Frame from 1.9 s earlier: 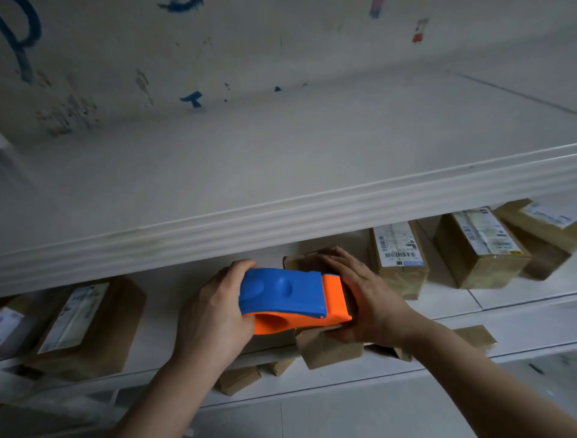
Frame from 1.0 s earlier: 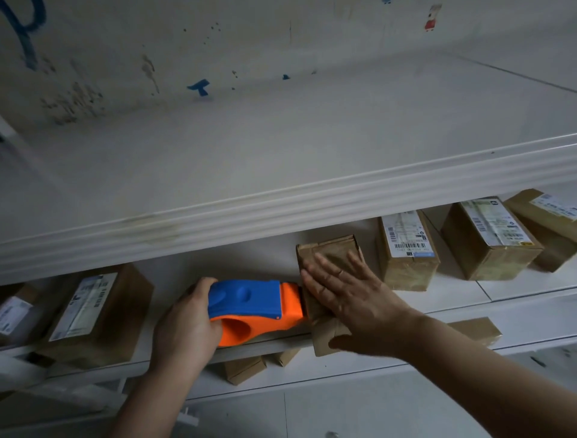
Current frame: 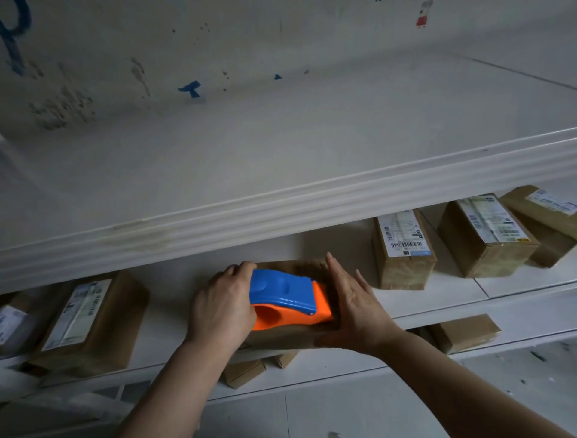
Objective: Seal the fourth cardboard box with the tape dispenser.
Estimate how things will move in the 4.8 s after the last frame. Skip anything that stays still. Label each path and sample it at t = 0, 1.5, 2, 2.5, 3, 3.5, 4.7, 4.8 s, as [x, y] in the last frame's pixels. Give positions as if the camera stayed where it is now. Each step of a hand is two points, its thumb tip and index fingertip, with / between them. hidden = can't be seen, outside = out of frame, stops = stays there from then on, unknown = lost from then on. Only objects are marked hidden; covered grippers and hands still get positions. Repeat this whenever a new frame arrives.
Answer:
blue and orange tape dispenser: [285, 299] [199, 318] [209, 303] [218, 304] [243, 308] [241, 306] [179, 306] [184, 309]
worn cardboard box with shipping label: [293, 312] [293, 304] [252, 315] [288, 317] [322, 309] [314, 307] [294, 316] [293, 316]
left hand: [241, 292]/[253, 258] [157, 323]/[168, 293] [171, 311]/[173, 270] [176, 313]/[174, 264] [202, 307]/[204, 281] [204, 306]/[207, 275] [136, 316]/[137, 279] [145, 315]/[146, 284]
right hand: [311, 340]/[330, 253] [258, 349]/[253, 291] [252, 327]/[273, 270] [283, 346]/[295, 270] [327, 338]/[343, 259] [304, 321]/[295, 279] [307, 341]/[306, 268] [306, 343]/[304, 268]

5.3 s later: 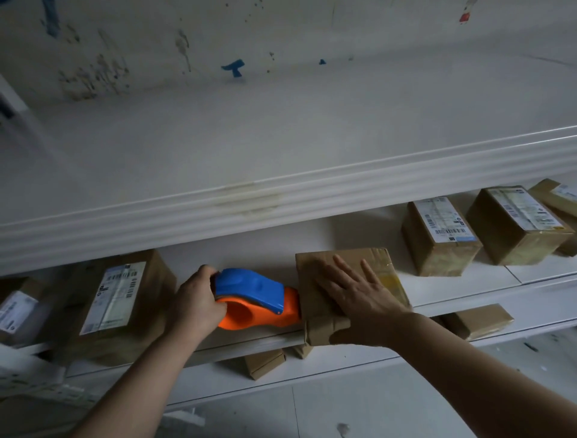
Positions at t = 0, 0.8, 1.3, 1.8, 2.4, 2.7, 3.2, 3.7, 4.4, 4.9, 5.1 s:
blue and orange tape dispenser: [254, 299] [287, 271] [309, 263] [306, 272] [331, 275] [331, 277] [237, 290] [240, 308] [257, 299] [247, 269] [246, 281]
worn cardboard box with shipping label: [350, 294] [349, 276] [383, 275] [385, 271] [339, 289] [332, 292] [328, 287] [337, 282] [343, 283] stops
left hand: [219, 300]/[218, 276] [246, 283]/[263, 236] [264, 275]/[269, 227] [267, 277]/[277, 237] [293, 271]/[308, 233] [293, 274]/[306, 232] [199, 292]/[213, 247] [218, 325]/[238, 267] [238, 274]/[264, 252] [223, 298]/[234, 246] [224, 304]/[240, 262]
right hand: [325, 334]/[314, 266] [357, 297]/[364, 241] [384, 300]/[395, 221] [371, 304]/[371, 219] [371, 311]/[373, 263] [355, 318]/[361, 246] [349, 319]/[350, 248] [296, 332]/[290, 269] [302, 325]/[297, 269] [305, 318]/[295, 260] [297, 310]/[293, 253]

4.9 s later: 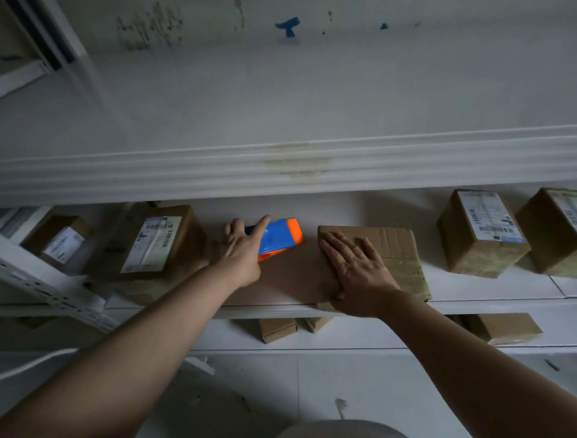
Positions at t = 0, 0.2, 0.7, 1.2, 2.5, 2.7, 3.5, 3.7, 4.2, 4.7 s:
blue and orange tape dispenser: [275, 238] [272, 250] [260, 262] stops
worn cardboard box with shipping label: [372, 267] [370, 264] [358, 264] [350, 263] [353, 262] [348, 253] [346, 260] [348, 261] [358, 246] [362, 249]
left hand: [249, 262]/[265, 214] [249, 268]/[268, 231] [347, 240]/[345, 206] [329, 262]/[314, 250] [352, 268]/[311, 225] [340, 255]/[299, 224] [333, 241]/[332, 257] [341, 246]/[334, 256] [369, 266]/[369, 263] [375, 278]/[366, 270]
right hand: [326, 294]/[323, 237] [319, 285]/[322, 229] [369, 256]/[391, 223] [368, 259]/[373, 232] [395, 256]/[390, 258] [411, 252]/[401, 255] [380, 238]/[375, 240] [378, 242]/[377, 239] [405, 235]/[407, 212] [427, 264]/[426, 206]

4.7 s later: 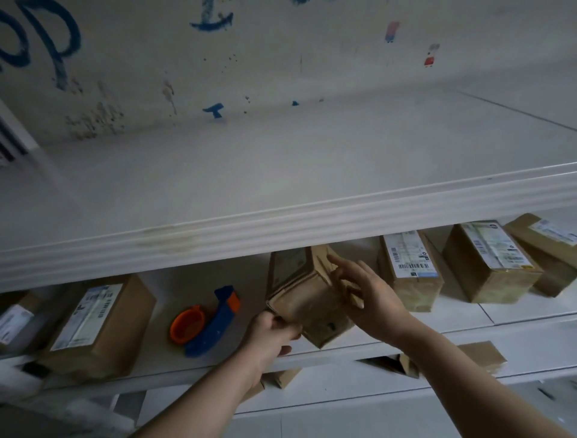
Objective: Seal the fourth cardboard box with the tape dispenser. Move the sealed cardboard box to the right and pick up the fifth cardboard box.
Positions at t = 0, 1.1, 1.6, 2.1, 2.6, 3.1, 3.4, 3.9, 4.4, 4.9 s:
blue and orange tape dispenser: [205, 323] [205, 323] [196, 323] [200, 305] [182, 314] stops
worn cardboard box with shipping label: [311, 294] [341, 273] [342, 268] stops
labeled cardboard box with a small hole: [99, 327] [99, 327] [99, 327] [98, 323] [98, 350] [249, 317] [261, 318] [261, 329] [259, 319] [260, 328]
left hand: [300, 327]/[295, 318] [266, 328]/[269, 317] [143, 335]/[155, 327] [103, 341]/[62, 319] [70, 395]/[34, 338] [242, 354]/[216, 301] [251, 338]/[233, 311] [229, 348]/[230, 325] [219, 326]/[226, 323] [222, 300]/[245, 332]
right hand: [339, 308]/[326, 255] [292, 294]/[279, 260] [198, 343]/[194, 313] [185, 330]/[178, 308] [125, 347]/[145, 296] [258, 336]/[276, 309] [266, 336]/[280, 322] [284, 325]/[281, 308] [267, 317]/[269, 330] [273, 300]/[280, 309]

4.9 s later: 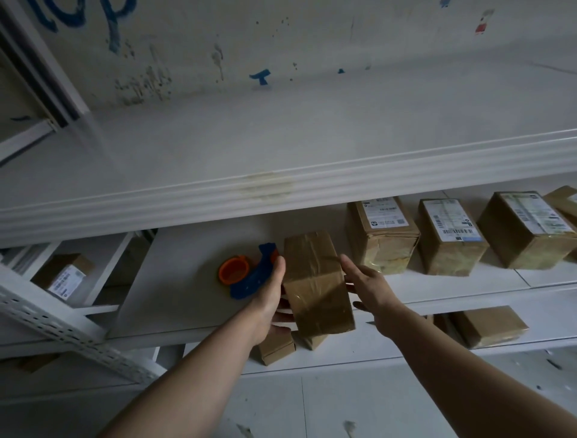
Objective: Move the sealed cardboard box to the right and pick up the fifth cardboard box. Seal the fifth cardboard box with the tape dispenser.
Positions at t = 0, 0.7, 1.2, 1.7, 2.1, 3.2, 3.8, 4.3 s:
blue and orange tape dispenser: [247, 273] [247, 273] [247, 273] [247, 273] [247, 273] [247, 275] [202, 373] [240, 367]
labeled cardboard box with a small hole: [316, 284] [321, 273] [305, 278] [309, 266] [309, 264] [302, 267] stops
left hand: [287, 256]/[303, 287] [328, 303]/[316, 278] [296, 260]/[275, 244] [295, 287]/[262, 244] [269, 269]/[259, 223] [247, 287]/[248, 279] [172, 374]/[194, 335] [230, 381]/[233, 322]
right hand: [338, 254]/[336, 266] [344, 311]/[330, 264] [331, 258]/[336, 250] [331, 253]/[337, 231] [322, 246]/[357, 239] [358, 277]/[356, 260] [299, 328]/[295, 323] [303, 310]/[291, 327]

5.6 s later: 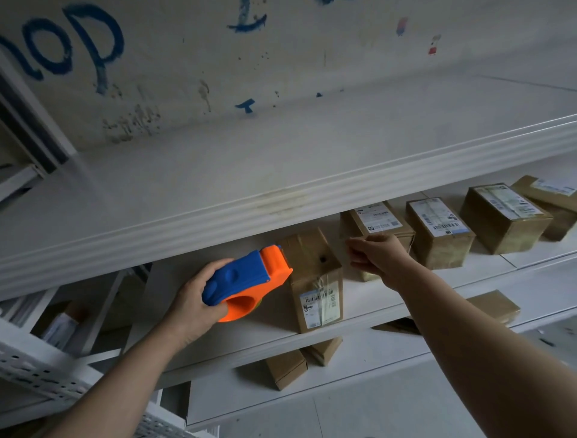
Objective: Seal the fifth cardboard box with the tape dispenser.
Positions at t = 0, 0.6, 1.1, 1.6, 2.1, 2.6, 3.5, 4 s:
blue and orange tape dispenser: [247, 283] [253, 287] [250, 285] [245, 289] [245, 302] [243, 292] [211, 308] [234, 315]
labeled cardboard box with a small hole: [313, 280] [313, 280] [309, 281] [305, 281] [306, 280] [298, 281] [315, 302] [313, 303]
left hand: [226, 309]/[238, 264] [231, 311]/[244, 269] [232, 309]/[246, 268] [229, 309]/[241, 271] [221, 316]/[239, 285] [212, 314]/[233, 275] [180, 325]/[194, 276] [201, 324]/[216, 287]
right hand: [346, 241]/[347, 246] [340, 261]/[350, 260] [322, 287]/[294, 249] [315, 301]/[294, 258] [300, 299]/[282, 233] [304, 297]/[299, 224] [332, 324]/[323, 262] [330, 327]/[316, 262]

